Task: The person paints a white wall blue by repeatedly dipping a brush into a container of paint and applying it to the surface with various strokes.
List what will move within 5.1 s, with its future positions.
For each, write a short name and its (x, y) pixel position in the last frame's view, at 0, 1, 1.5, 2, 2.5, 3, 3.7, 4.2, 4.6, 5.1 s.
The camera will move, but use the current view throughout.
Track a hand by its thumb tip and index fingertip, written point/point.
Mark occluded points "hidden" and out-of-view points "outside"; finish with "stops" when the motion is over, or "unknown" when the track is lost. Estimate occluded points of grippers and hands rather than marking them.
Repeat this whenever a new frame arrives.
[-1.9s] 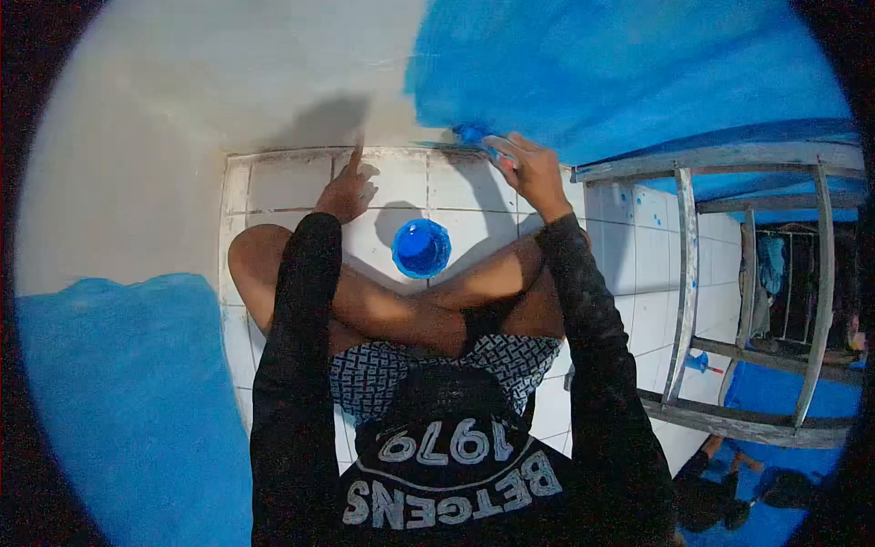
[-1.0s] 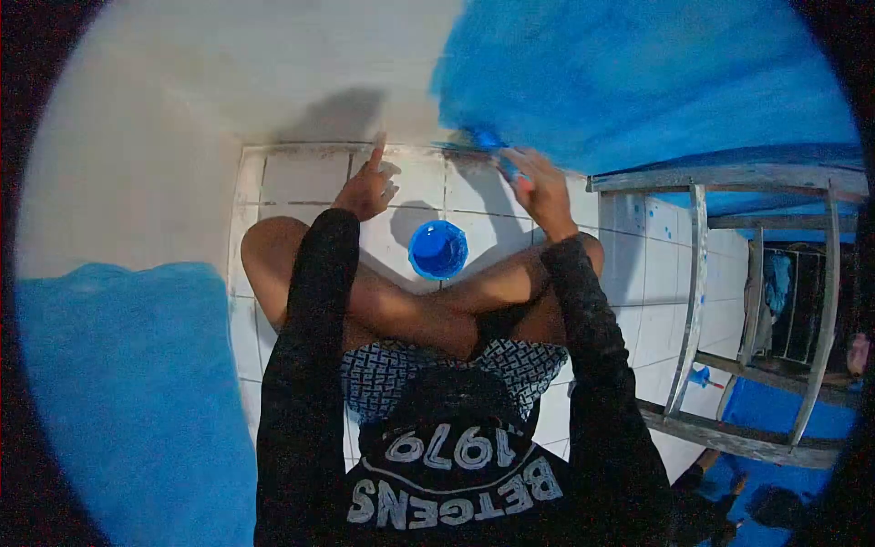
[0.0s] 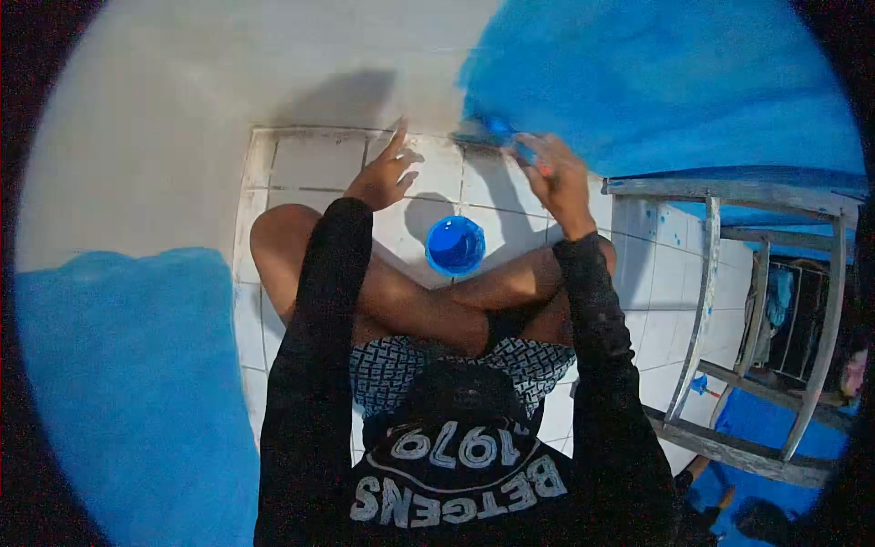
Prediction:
blue paintbrush with red-tipped handle: (514, 142) (518, 152) (531, 229) (489, 256) (474, 246) (512, 253) (512, 259) (520, 287) (509, 278) (506, 278)
left hand: (413, 177)/(421, 158) (401, 166)/(403, 154) (399, 218)/(408, 189) (400, 229)/(403, 207) (401, 226)/(401, 206) (403, 225)/(404, 205) (401, 224)/(401, 205) (399, 224)/(398, 205) (407, 235)/(410, 204) (407, 239)/(408, 209)
right hand: (521, 162)/(516, 142) (530, 161)/(540, 140) (577, 248)/(556, 242) (482, 252)/(490, 241) (464, 243)/(473, 239) (530, 245)/(533, 247) (518, 276)/(517, 252) (557, 328)/(523, 301) (545, 318)/(514, 294) (539, 318)/(512, 294)

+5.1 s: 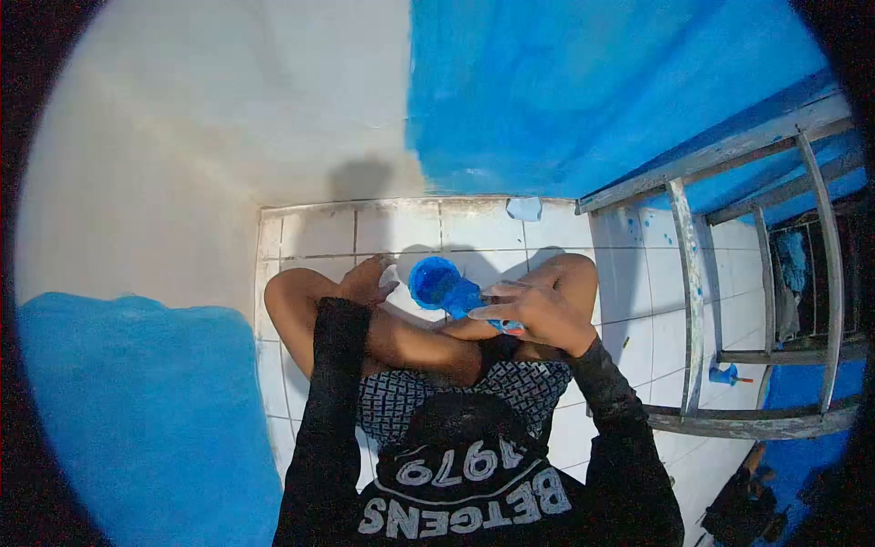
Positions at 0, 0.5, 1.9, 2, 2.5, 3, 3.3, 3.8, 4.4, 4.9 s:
blue paintbrush with red-tipped handle: (468, 299) (470, 301) (464, 299) (463, 302) (480, 281) (482, 268) (499, 218) (472, 208) (465, 199) (477, 200)
right hand: (507, 331)/(472, 311) (505, 334)/(473, 309) (493, 329)/(466, 306) (492, 332)/(465, 309) (494, 305)/(487, 286) (519, 266)/(507, 270) (517, 226)/(513, 221) (485, 226)/(472, 208) (481, 215)/(462, 200) (488, 215)/(472, 204)

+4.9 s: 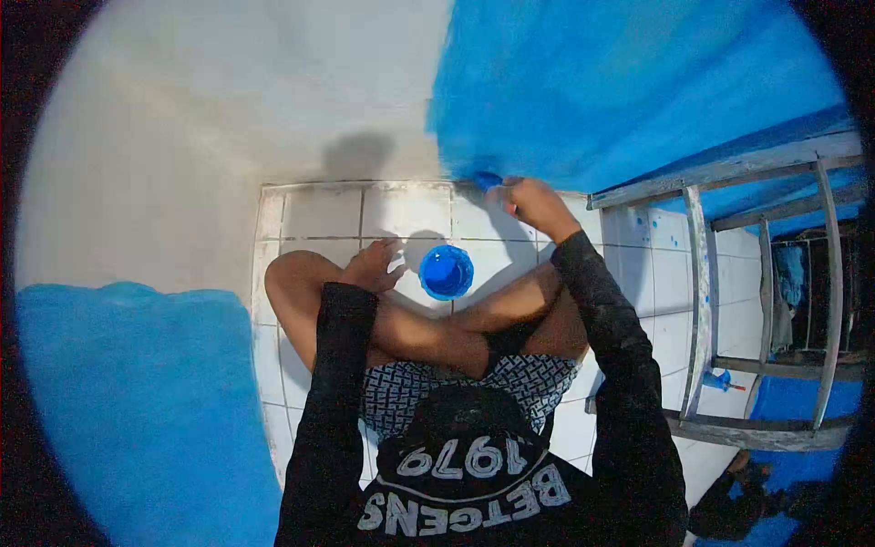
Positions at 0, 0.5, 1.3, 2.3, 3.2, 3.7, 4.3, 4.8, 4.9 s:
blue paintbrush with red-tipped handle: (495, 189) (512, 180) (458, 181) (494, 186) (512, 164) (574, 144) (491, 192) (549, 195) (541, 200)
right hand: (506, 205)/(490, 192) (541, 198)/(516, 177) (474, 192)/(455, 185) (516, 198)/(499, 186) (532, 183)/(516, 164) (587, 171)/(584, 155) (506, 210)/(491, 191) (560, 212)/(550, 195) (553, 217)/(547, 199)

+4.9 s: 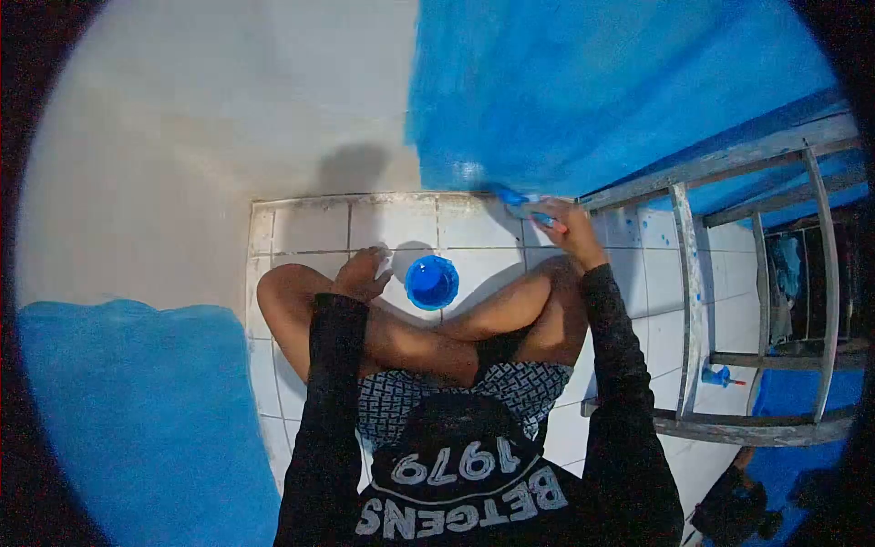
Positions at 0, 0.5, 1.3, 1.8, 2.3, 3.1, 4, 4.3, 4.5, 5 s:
blue paintbrush with red-tipped handle: (524, 206) (468, 198) (628, 140) (458, 189) (517, 97) (490, 138) (658, 25) (672, 14) (537, 162) outside
left hand: (392, 273)/(385, 253) (387, 274)/(383, 253) (389, 272)/(384, 252) (387, 274)/(382, 256) (388, 272)/(386, 255) (389, 273)/(385, 258) (388, 275)/(384, 260) (371, 259)/(363, 254) (350, 237)/(353, 241) (351, 243)/(348, 250)
right hand: (537, 223)/(530, 205) (477, 209)/(467, 194) (640, 157)/(639, 135) (470, 200)/(458, 191) (527, 130)/(515, 99) (502, 153)/(486, 129) (649, 37)/(659, 19) (658, 70)/(666, 32) (551, 190)/(537, 168) (693, 23)/(710, 7)

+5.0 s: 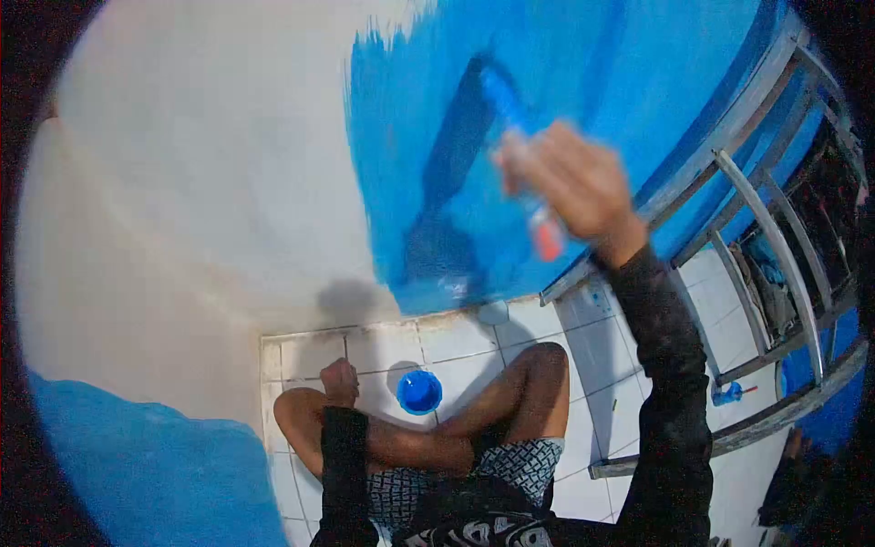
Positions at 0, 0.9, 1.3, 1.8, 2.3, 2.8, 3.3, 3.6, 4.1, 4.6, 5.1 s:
blue paintbrush with red-tipped handle: (514, 126) (507, 190) (446, 328) (424, 273) (527, 138) (472, 325) (537, 299) (535, 305) (491, 310) (477, 320) (547, 300)
left hand: (349, 367)/(348, 373) (368, 368)/(365, 366) (371, 375)/(369, 368) (373, 379)/(369, 369) (376, 381)/(373, 375) stops
right hand: (509, 166)/(510, 152) (508, 229)/(502, 205) (459, 349)/(440, 337) (435, 279)/(427, 268) (539, 195)/(517, 161) (491, 350)/(474, 334) (542, 309)/(543, 300) (532, 314)/(535, 307) (499, 320)/(497, 310) (493, 329)/(489, 318) (551, 311)/(550, 297)

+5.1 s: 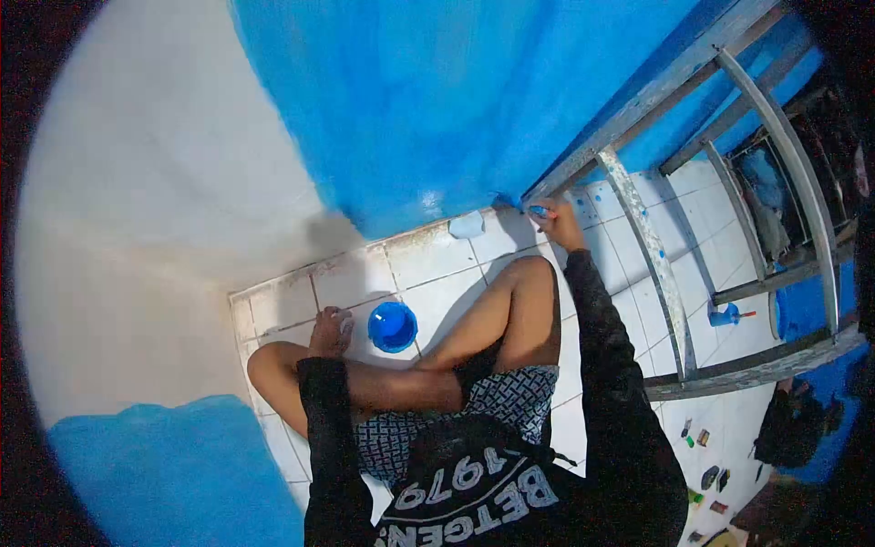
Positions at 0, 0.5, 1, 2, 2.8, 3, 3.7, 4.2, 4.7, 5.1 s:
blue paintbrush with red-tipped handle: (526, 208) (577, 142) (495, 229) (498, 225) (446, 219) (438, 237) (440, 150) (417, 256) (421, 122) (382, 131)
right hand: (532, 219)/(530, 204) (592, 164)/(579, 141) (510, 256)/(494, 232) (512, 246)/(499, 225) (469, 254)/(450, 232) (461, 265)/(438, 247) (466, 196)/(445, 168) (440, 280)/(420, 264) (448, 152)/(425, 117) (419, 187)/(380, 161)

